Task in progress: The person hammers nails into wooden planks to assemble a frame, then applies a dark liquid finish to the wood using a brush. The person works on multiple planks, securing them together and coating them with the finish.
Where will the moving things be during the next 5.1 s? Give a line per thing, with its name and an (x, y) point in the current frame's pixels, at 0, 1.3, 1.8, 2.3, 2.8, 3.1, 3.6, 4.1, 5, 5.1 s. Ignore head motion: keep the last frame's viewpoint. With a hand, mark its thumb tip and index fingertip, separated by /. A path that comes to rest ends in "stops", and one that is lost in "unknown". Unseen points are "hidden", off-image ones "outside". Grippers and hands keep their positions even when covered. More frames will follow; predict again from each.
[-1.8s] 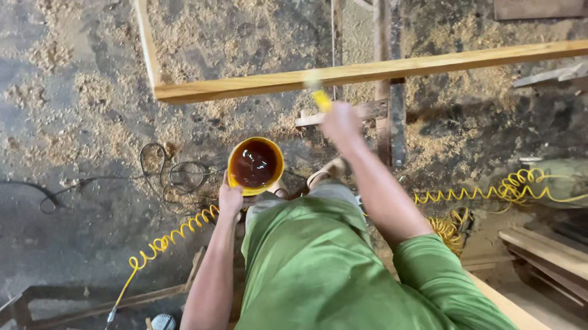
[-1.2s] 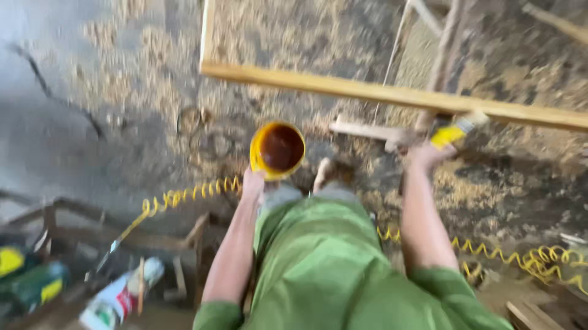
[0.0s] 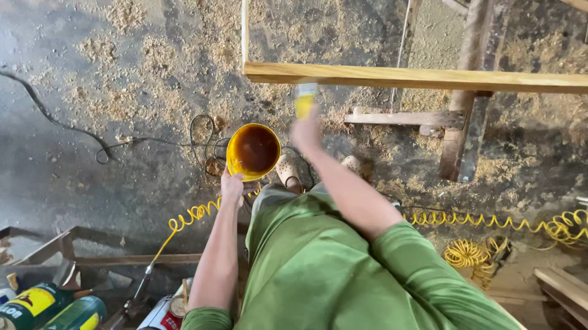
yellow plastic tub: (254, 152) (252, 149) (247, 155) (242, 161) (242, 159) (245, 159) (245, 160) (248, 157) (273, 154) (279, 152)
yellow-handled paintbrush: (304, 104) (416, 101) (260, 107) (347, 115) (296, 105) (305, 108) (288, 107) (285, 106) (321, 107) (302, 108)
left hand: (242, 175)/(240, 160) (240, 172)/(237, 155) (235, 178)/(232, 162) (230, 184)/(224, 167) (230, 182)/(225, 163) (233, 183)/(228, 164) (234, 184)/(225, 165) (236, 179)/(231, 161) (255, 173)/(253, 153) (262, 167)/(259, 148)
right hand: (301, 123)/(308, 106) (404, 116)/(412, 111) (270, 126)/(273, 114) (331, 121)/(342, 112) (296, 119)/(298, 108) (300, 125)/(307, 113) (289, 126)/(293, 117) (284, 122)/(287, 110) (320, 123)/(328, 108) (311, 129)/(314, 119)

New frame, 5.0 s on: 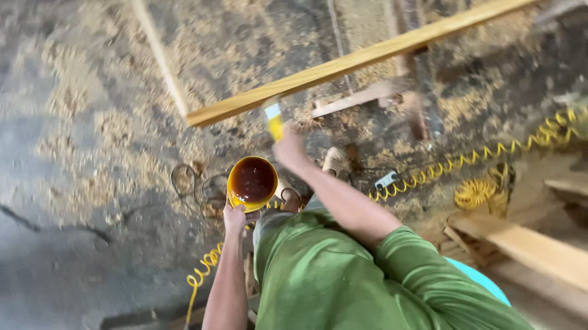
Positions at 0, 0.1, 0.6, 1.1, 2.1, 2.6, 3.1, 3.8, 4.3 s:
yellow plastic tub: (253, 183) (257, 179) (303, 156) (339, 128) (491, 88) (541, 76) (545, 55) outside outside
yellow-handled paintbrush: (276, 125) (258, 134) (430, 71) (437, 58) outside (570, 15) outside outside outside
left hand: (243, 208)/(234, 190) (246, 201)/(237, 183) (292, 176)/(291, 161) (329, 154)/(326, 140) (476, 96)/(475, 73) (532, 82)/(528, 76) (532, 58)/(530, 54) outside outside
right hand: (281, 140)/(283, 122) (274, 150)/(273, 139) (409, 80)/(413, 78) (434, 65)/(432, 72) outside (585, 25)/(577, 34) outside outside outside

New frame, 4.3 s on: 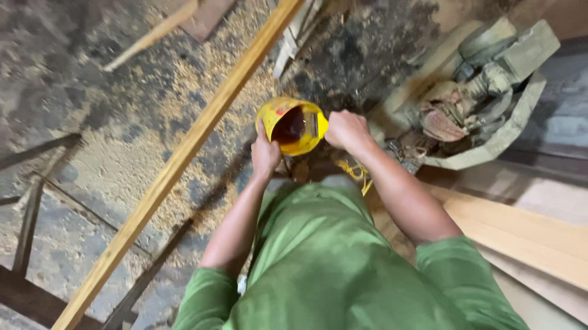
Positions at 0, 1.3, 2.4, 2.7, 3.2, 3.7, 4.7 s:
yellow plastic tub: (291, 126) (274, 133) (275, 153) (283, 138) (317, 96) (375, 16) outside
yellow-handled paintbrush: (320, 125) (307, 46) (336, 12) (294, 60) outside outside outside
left hand: (273, 144)/(256, 119) (275, 157)/(279, 153) (275, 176)/(273, 169) (279, 163)/(269, 147) (304, 116)/(292, 97) (365, 38)/(356, 24) outside
right hand: (332, 129)/(335, 129) (311, 59)/(306, 49) (337, 28)/(339, 17) (301, 75)/(298, 63) outside outside outside

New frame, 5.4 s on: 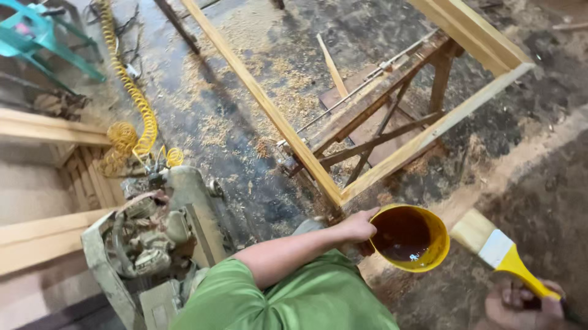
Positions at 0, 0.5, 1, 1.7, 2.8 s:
yellow plastic tub: (408, 237) (391, 189) (372, 150) (361, 171) (339, 201)
yellow-handled paintbrush: (507, 258) (454, 174) (421, 116) (391, 139) (363, 122)
left hand: (368, 233)/(380, 207) (362, 198)/(358, 170) (361, 177)/(337, 153) (363, 199)/(331, 196) (364, 217)/(348, 216)
right hand: (549, 298)/(538, 294) (498, 174)/(492, 173) (433, 107)/(424, 106) (399, 131)/(395, 129) (362, 113)/(359, 110)

